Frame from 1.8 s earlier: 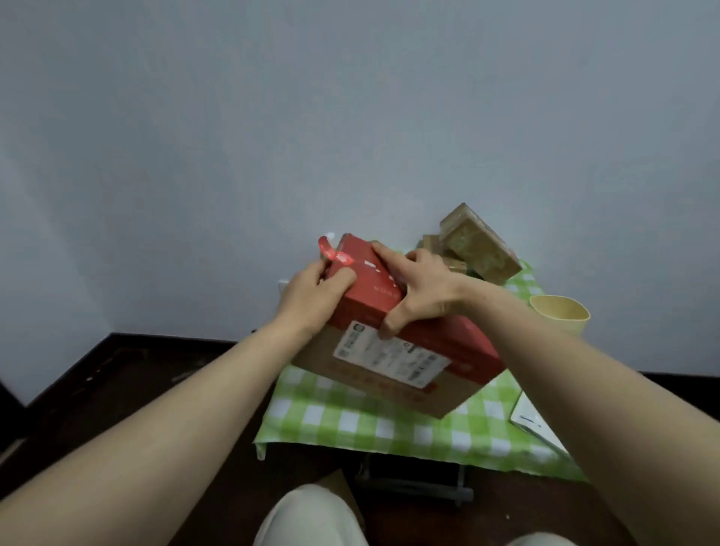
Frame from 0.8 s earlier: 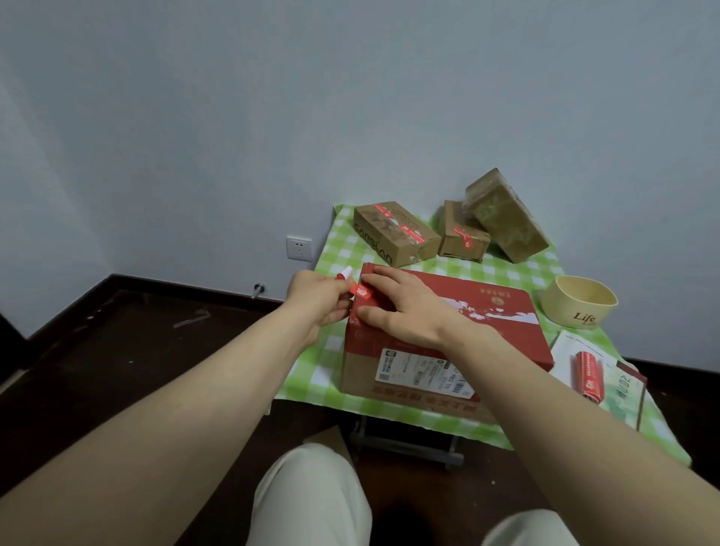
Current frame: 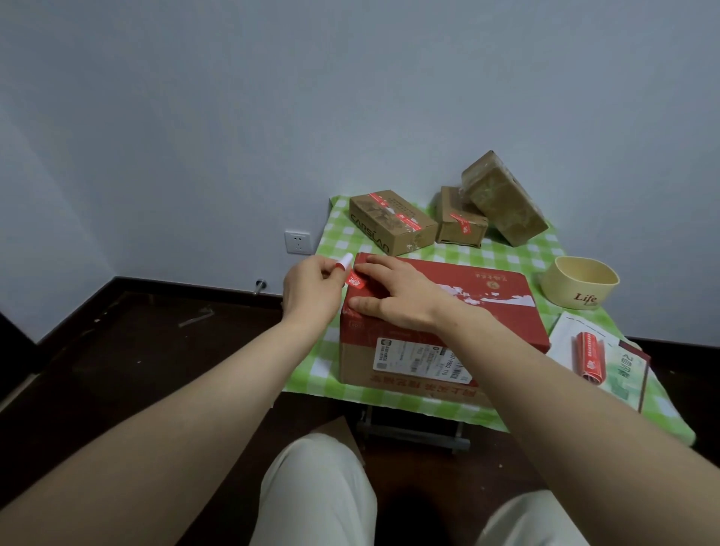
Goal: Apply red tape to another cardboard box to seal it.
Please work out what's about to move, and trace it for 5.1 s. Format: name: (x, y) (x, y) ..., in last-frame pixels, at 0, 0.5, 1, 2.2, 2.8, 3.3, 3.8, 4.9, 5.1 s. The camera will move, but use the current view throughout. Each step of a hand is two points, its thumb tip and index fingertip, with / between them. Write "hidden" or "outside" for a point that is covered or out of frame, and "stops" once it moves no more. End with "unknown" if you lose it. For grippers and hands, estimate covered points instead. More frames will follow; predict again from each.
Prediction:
red tape strip: (350, 272) (354, 275) (353, 278) (348, 276) (332, 270) (344, 271) (381, 239) (399, 260) (394, 267)
left hand: (346, 259)/(346, 270) (347, 268)/(346, 268) (349, 271)/(346, 270) (341, 269)/(344, 273) (327, 263)/(334, 269) (345, 235)/(353, 268) (390, 258)/(383, 261) (380, 265)/(384, 259) (374, 268)/(377, 258)
right hand: (347, 296)/(353, 258) (347, 299)/(354, 258) (348, 301)/(354, 258) (349, 300)/(355, 260) (347, 301)/(353, 260) (356, 266)/(353, 211) (387, 213)/(382, 206) (425, 268)/(432, 261) (419, 271)/(423, 272)

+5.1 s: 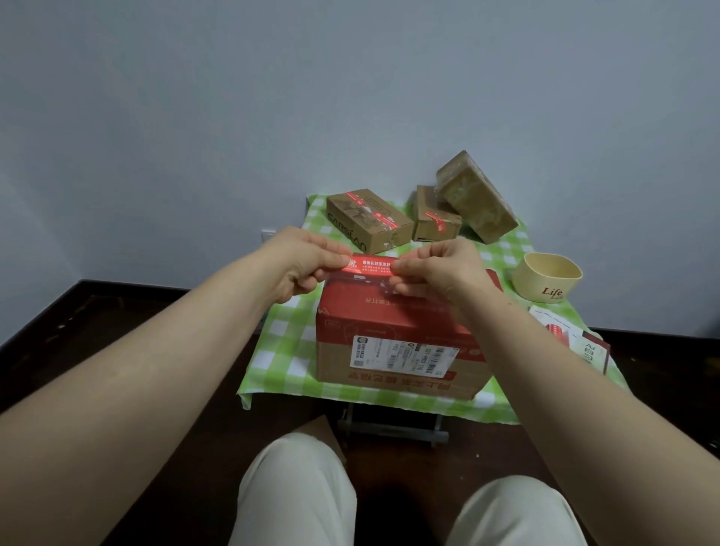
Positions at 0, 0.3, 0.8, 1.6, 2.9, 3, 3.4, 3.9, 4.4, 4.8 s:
red tape strip: (368, 266) (363, 267) (353, 275) (351, 275) (359, 284) (357, 289) (366, 288) (359, 289) (360, 281) (360, 274)
left hand: (348, 266)/(351, 257) (343, 266)/(338, 262) (347, 270)/(335, 263) (343, 272)/(327, 267) (366, 339)/(356, 258) (365, 340)/(352, 258) (369, 339)/(350, 246) (364, 343)/(349, 257) (385, 336)/(379, 261) (384, 323)/(349, 259)
right hand: (392, 269)/(396, 270) (392, 271)/(395, 271) (385, 277)/(388, 285) (387, 278)/(386, 289) (364, 336)/(368, 263) (371, 341)/(371, 266) (373, 338)/(386, 255) (375, 350)/(380, 264) (378, 353)/(376, 267) (384, 351)/(398, 270)

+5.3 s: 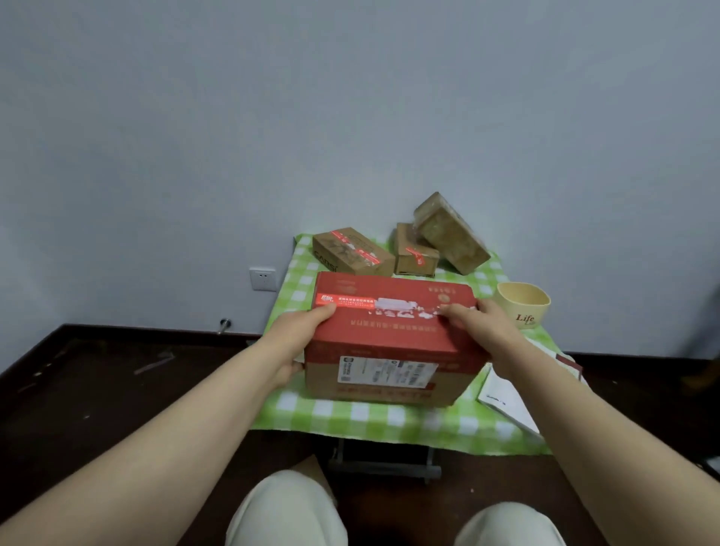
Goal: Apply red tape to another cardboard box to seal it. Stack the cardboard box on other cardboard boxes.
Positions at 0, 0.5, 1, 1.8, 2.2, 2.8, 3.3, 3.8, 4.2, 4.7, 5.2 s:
red and brown cardboard box: (394, 340) (371, 284) (329, 255) (347, 221) stops
brown cardboard box with torn label marks: (451, 233) (451, 233) (451, 233) (451, 233) (451, 233) (450, 230) (465, 220) (431, 279) (363, 352) (357, 355) (355, 355)
left hand: (337, 306)/(340, 314) (306, 246)/(319, 275) (303, 245)/(312, 271) (357, 210)/(369, 230) (407, 215)/(402, 187) (450, 196)/(424, 213) (457, 193)/(437, 210) (386, 254)/(396, 267) (310, 324)/(282, 318) (405, 361)/(389, 321) (404, 367)/(390, 327)
right hand: (436, 304)/(450, 308) (446, 295)/(438, 296) (420, 267)/(417, 274) (395, 254)/(389, 245) (436, 244)/(434, 230) (451, 245)/(453, 220) (495, 237)/(503, 231) (486, 276)/(477, 272) (416, 352)/(415, 341) (412, 334)/(408, 332) (412, 332)/(402, 338)

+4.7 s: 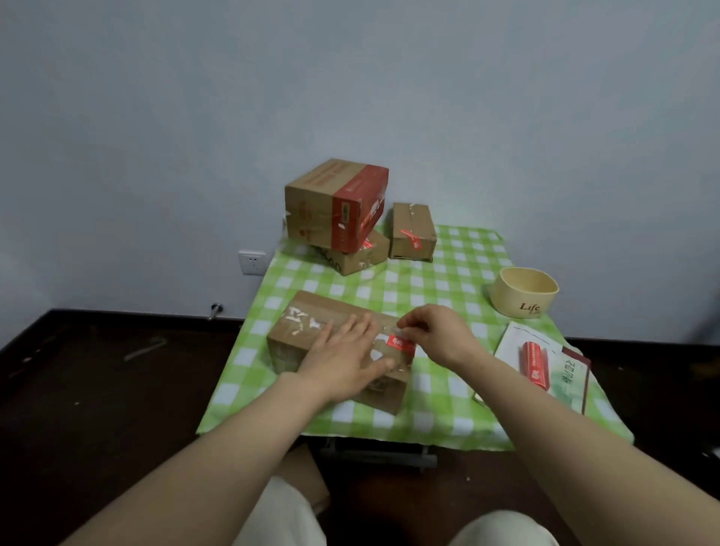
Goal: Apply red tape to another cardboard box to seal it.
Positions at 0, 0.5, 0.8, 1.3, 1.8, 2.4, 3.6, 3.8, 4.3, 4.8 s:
brown cardboard box with torn label marks: (341, 350) (340, 350) (341, 351) (340, 351) (340, 351) (340, 351) (340, 351) (340, 351) (342, 350) (362, 345)
red tape strip: (401, 344) (401, 347) (401, 348) (400, 348) (400, 349) (400, 349) (411, 350) (413, 350) (425, 348) (386, 277)
left hand: (391, 359)/(376, 313) (391, 366)/(378, 319) (392, 366)/(378, 321) (391, 367)/(377, 321) (391, 366)/(376, 321) (390, 366)/(377, 321) (390, 367)/(378, 322) (390, 367)/(378, 322) (403, 400)/(398, 302) (359, 346)/(391, 270)
right hand: (401, 329)/(398, 326) (401, 325)/(390, 332) (404, 327)/(391, 336) (396, 330)/(388, 328) (391, 330)/(388, 331) (400, 334)/(387, 313) (414, 332)/(404, 328) (418, 331)/(411, 330) (431, 345)/(428, 336) (387, 252)/(385, 251)

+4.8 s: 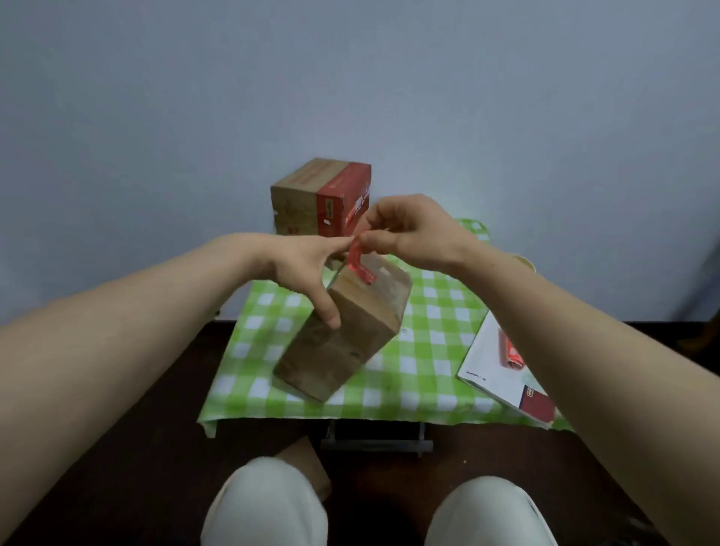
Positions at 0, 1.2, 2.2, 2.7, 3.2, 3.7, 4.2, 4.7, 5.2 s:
brown cardboard box with torn label marks: (344, 326) (351, 326) (354, 280) (349, 331) (353, 339) stops
red tape strip: (358, 260) (332, 245) (369, 212) (369, 279) (364, 298) (357, 292) (336, 304) stops
left hand: (340, 326)/(369, 257) (358, 316)/(330, 242) (307, 262)/(303, 277) (314, 325)/(318, 339) (315, 330)/(303, 335) (355, 299)/(349, 297) (317, 316)/(321, 290) (311, 315)/(311, 296) (338, 291)/(331, 275)
right hand: (360, 239)/(358, 238) (330, 221)/(327, 224) (374, 226)/(375, 196) (370, 280)/(372, 269) (362, 299)/(367, 290) (354, 296)/(362, 282) (356, 294)/(359, 294) (357, 300)/(355, 297) (340, 285)/(334, 273)

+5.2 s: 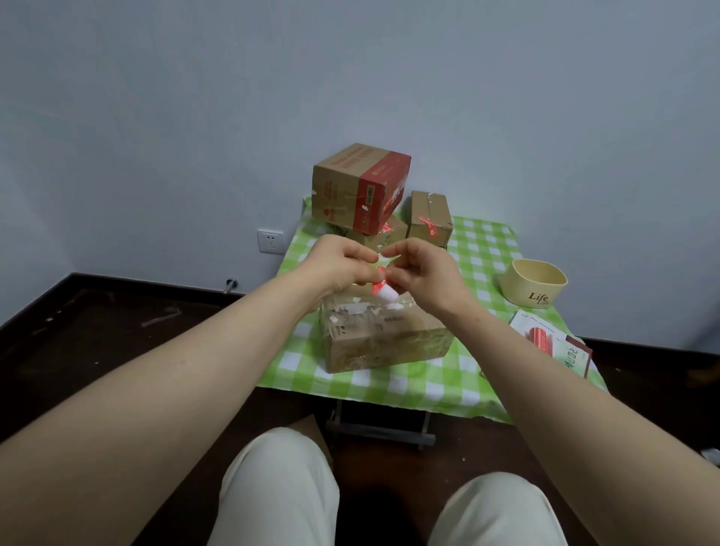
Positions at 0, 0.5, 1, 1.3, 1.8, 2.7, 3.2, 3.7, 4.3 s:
red tape strip: (382, 286) (373, 281) (358, 294) (349, 302) (349, 306) (349, 309) (357, 309) stops
left hand: (386, 275)/(378, 259) (366, 261)/(365, 262) (337, 289)/(334, 296) (329, 299)/(327, 308) (328, 305)/(322, 316) (333, 304)/(316, 301) (361, 344)/(356, 290) stops
right hand: (387, 270)/(382, 257) (388, 294)/(385, 291) (385, 294)/(378, 292) (374, 298)/(370, 294) (370, 301)/(370, 292) (373, 301)/(383, 288) (377, 349)/(362, 295) (386, 354)/(363, 294) (391, 351)/(369, 293)

